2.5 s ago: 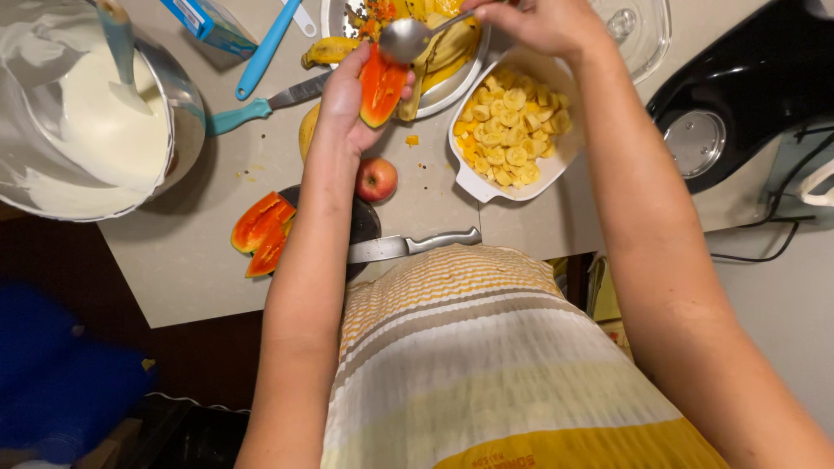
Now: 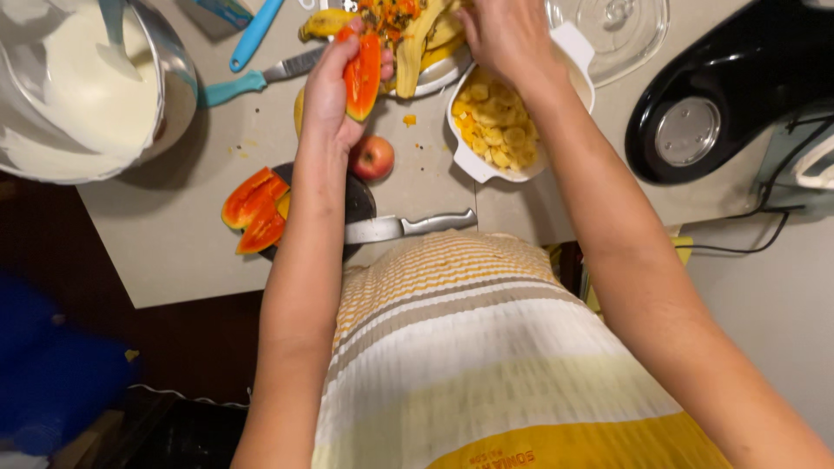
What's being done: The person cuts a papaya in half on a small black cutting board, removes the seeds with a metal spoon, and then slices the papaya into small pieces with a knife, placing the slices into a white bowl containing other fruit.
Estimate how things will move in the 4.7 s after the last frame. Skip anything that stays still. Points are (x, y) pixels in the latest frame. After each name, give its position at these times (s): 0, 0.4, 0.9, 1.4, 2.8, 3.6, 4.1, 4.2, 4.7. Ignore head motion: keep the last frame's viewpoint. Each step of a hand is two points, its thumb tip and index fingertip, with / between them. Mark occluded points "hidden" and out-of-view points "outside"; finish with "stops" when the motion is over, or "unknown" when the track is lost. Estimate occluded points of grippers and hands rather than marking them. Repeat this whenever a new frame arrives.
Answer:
large steel kitchen knife: (394, 228) (396, 220) (434, 201) (402, 145) (472, 149) (558, 145) (575, 136) (583, 136) (571, 134)
papaya wedge: (361, 72) (353, 88) (333, 94) (364, 89) (410, 60) (486, 75) (511, 71) (510, 67) (511, 60)
left hand: (349, 37)/(364, 17) (331, 56)/(353, 51) (294, 64)/(330, 47) (324, 67)/(356, 39) (378, 33)/(403, 10) (501, 66)/(503, 46) (523, 65)/(527, 52) (522, 61)/(527, 47) (514, 66)/(521, 42)
right hand: (462, 27)/(470, 15) (455, 236)/(443, 211) (464, 223)/(462, 205) (415, 199)/(427, 181) (493, 200)/(510, 195) (571, 184)/(583, 172) (591, 173)/(605, 168) (598, 174)/(612, 167) (589, 174)/(600, 167)

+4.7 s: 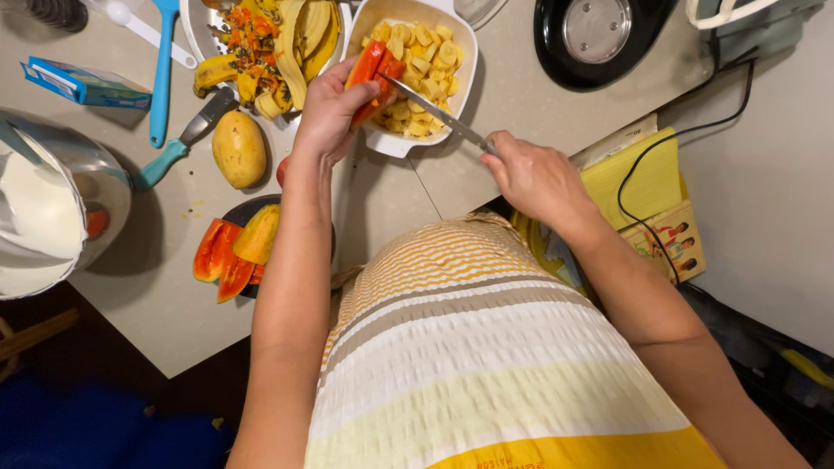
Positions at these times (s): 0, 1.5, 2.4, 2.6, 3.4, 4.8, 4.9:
large steel kitchen knife: (459, 126) (454, 137) (462, 138) (461, 137) (477, 118) (480, 132) (471, 119)
papaya wedge: (374, 79) (348, 43) (362, 70) stops
left hand: (376, 86)/(379, 57) (309, 57)/outside (324, 32)/(352, 21) (329, 36)/(359, 26) (329, 36)/(365, 22) (328, 37)/(359, 25) (322, 34)/(350, 18)
right hand: (485, 162)/(496, 149) (489, 173)/(478, 137) (486, 175)/(477, 137) (486, 174)/(477, 135) (509, 155)/(507, 136) (518, 160)/(511, 148) (502, 154)/(494, 146)

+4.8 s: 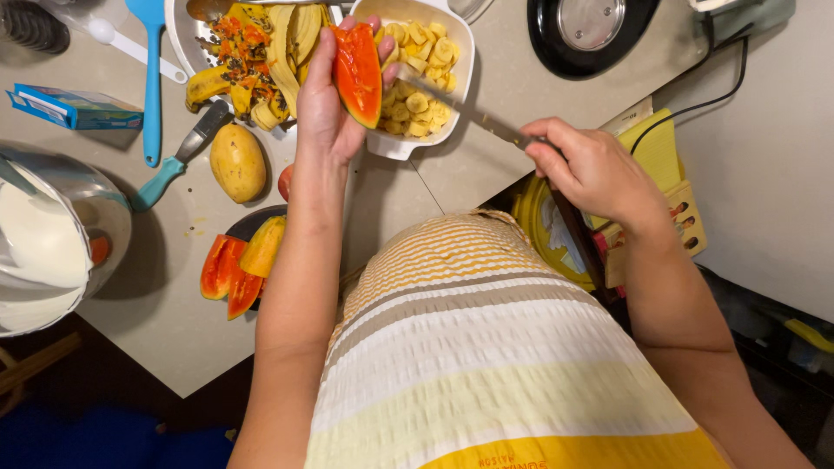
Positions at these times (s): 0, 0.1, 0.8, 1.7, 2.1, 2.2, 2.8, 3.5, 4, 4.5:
large steel kitchen knife: (487, 122) (476, 110) (430, 98) (435, 93) (435, 95) (434, 95) (441, 84) (427, 87) (432, 94) (455, 83)
papaya wedge: (358, 73) (359, 69) (377, 64) (387, 58) (387, 61) (392, 61) (386, 53) (394, 58) (406, 72) (385, 72)
left hand: (324, 37)/(353, 22) (317, 34)/(343, 15) (336, 43)/(352, 18) (350, 30)/(369, 6) (354, 31)/(376, 11) (359, 31)/(384, 17) (345, 23)/(373, 6) (356, 29)/(378, 9) (377, 44)/(380, 25) (344, 50)/(366, 21)
right hand: (529, 148)/(521, 136) (511, 143)/(501, 135) (448, 125)/(442, 118) (451, 119)/(444, 108) (454, 115)/(440, 114) (452, 113)/(437, 117) (454, 106)/(440, 102) (437, 112)/(428, 102) (447, 109)/(435, 119) (465, 107)/(462, 96)

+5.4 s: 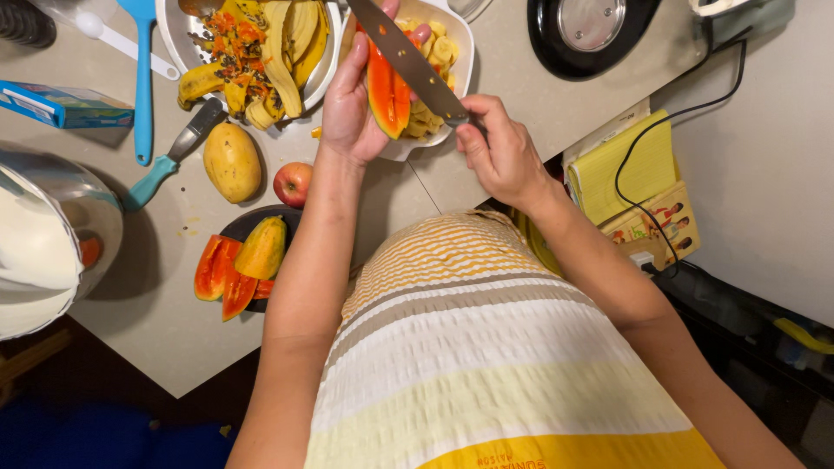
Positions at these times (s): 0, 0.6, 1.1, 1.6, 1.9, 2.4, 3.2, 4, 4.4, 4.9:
large steel kitchen knife: (437, 95) (391, 96) (414, 72) (417, 53) (456, 77) (424, 98) (422, 96) (420, 95) stops
papaya wedge: (388, 89) (407, 88) (415, 99) (422, 107) (396, 74) (386, 68) stops
left hand: (354, 38)/(390, 3) (349, 51)/(406, 38) (338, 48)/(429, 36) (355, 50)/(442, 40) (347, 36)/(395, 9) (350, 29)/outside (350, 32)/outside (350, 32)/(403, 2) (353, 28)/(411, 6) (354, 37)/(400, 15)
right hand: (460, 129)/(460, 107) (424, 129)/(433, 100) (440, 110)/(452, 80) (449, 90)/(458, 58) (472, 99)/(472, 89) (441, 120)/(435, 118) (433, 118)/(425, 126) (429, 117)/(427, 135) (428, 117)/(429, 134) (434, 112)/(427, 130)

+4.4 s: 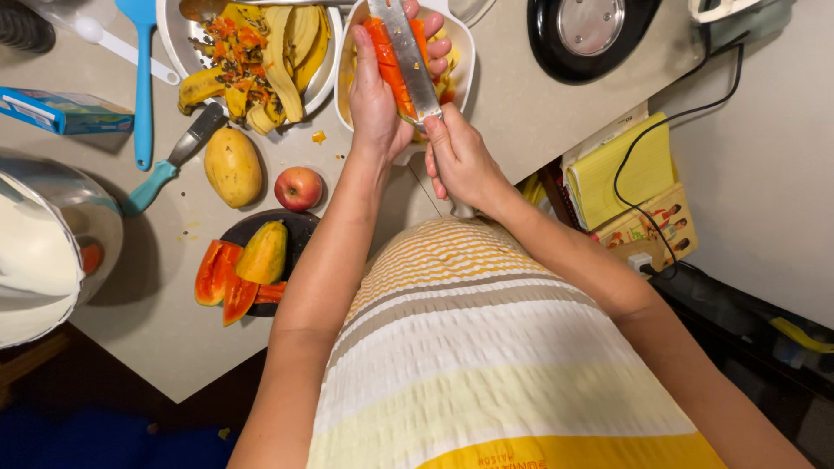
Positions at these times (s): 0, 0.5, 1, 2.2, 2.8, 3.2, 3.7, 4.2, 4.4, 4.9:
large steel kitchen knife: (422, 95) (422, 89) (419, 96) (432, 79) (428, 116) (455, 112) (463, 120) (457, 122) (449, 116) (367, 167)
papaya wedge: (390, 68) (389, 68) (383, 74) (383, 86) (379, 85) (384, 75) (326, 61) (270, 78) (263, 73) (263, 73)
papaya wedge: (216, 272) (216, 272) (216, 272) (216, 272) (216, 272) (216, 272) (216, 272) (216, 272) (216, 272) (234, 277)
left hand: (354, 28)/(412, 7) (355, 36)/(400, 15) (335, 43)/(368, 6) (353, 56)/(345, 23) (348, 55)/(354, 25) (359, 61)/(350, 32) (305, 50)/(286, 17) (252, 63)/(234, 52) (272, 153)/(261, 138) (251, 275)/(220, 254)
right hand: (429, 117)/(430, 134) (435, 113)/(428, 130) (428, 133)/(442, 104) (436, 115)/(450, 88) (448, 150)/(460, 127) (478, 150)/(486, 134) (481, 155)/(490, 140) (468, 155)/(475, 137) (463, 147)/(468, 129) (392, 191)/(385, 182)

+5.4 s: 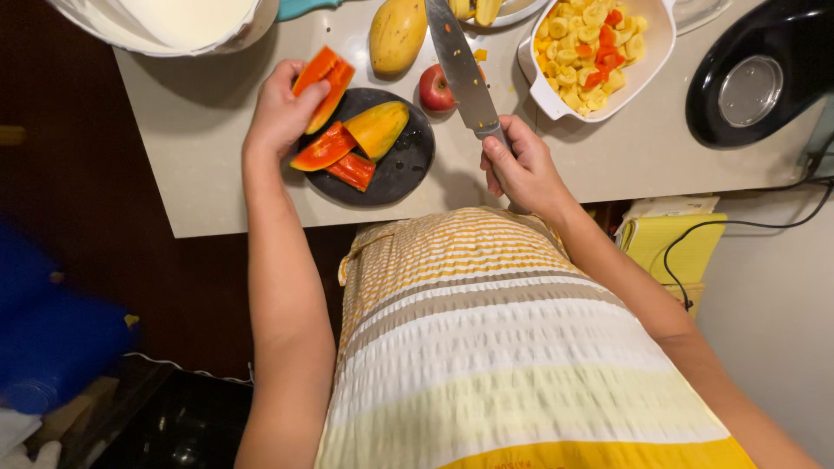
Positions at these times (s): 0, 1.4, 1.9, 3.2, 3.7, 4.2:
large steel kitchen knife: (477, 107) (611, 77) (658, 72) (651, 105) (651, 113) (663, 116)
papaya wedge: (322, 86) outside (590, 11) (593, 21) (606, 9) (603, 3)
left hand: (329, 86)/(321, 72) outside outside outside/(597, 0) outside outside
right hand: (488, 140)/(484, 136) (612, 128)/(633, 104) (660, 127)/(680, 104) (659, 152)/(676, 136) (662, 161)/(675, 145) (657, 154)/(665, 140)

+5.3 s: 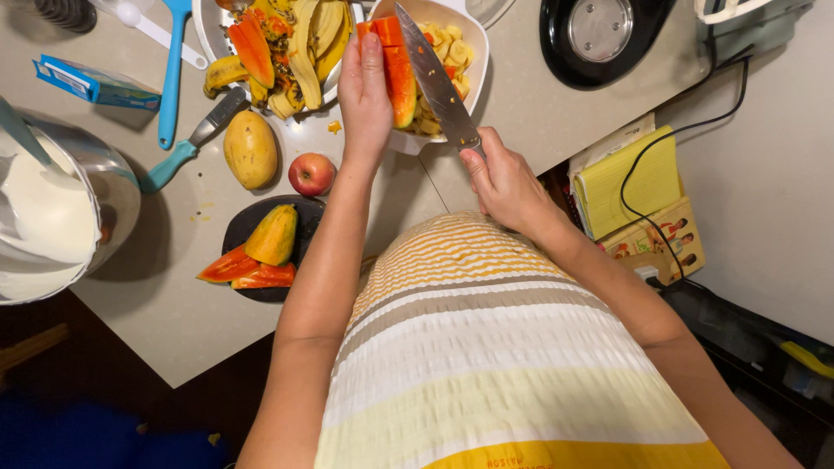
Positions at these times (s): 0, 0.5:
right hand: (464, 153)/(467, 144) (458, 153)/(450, 144)

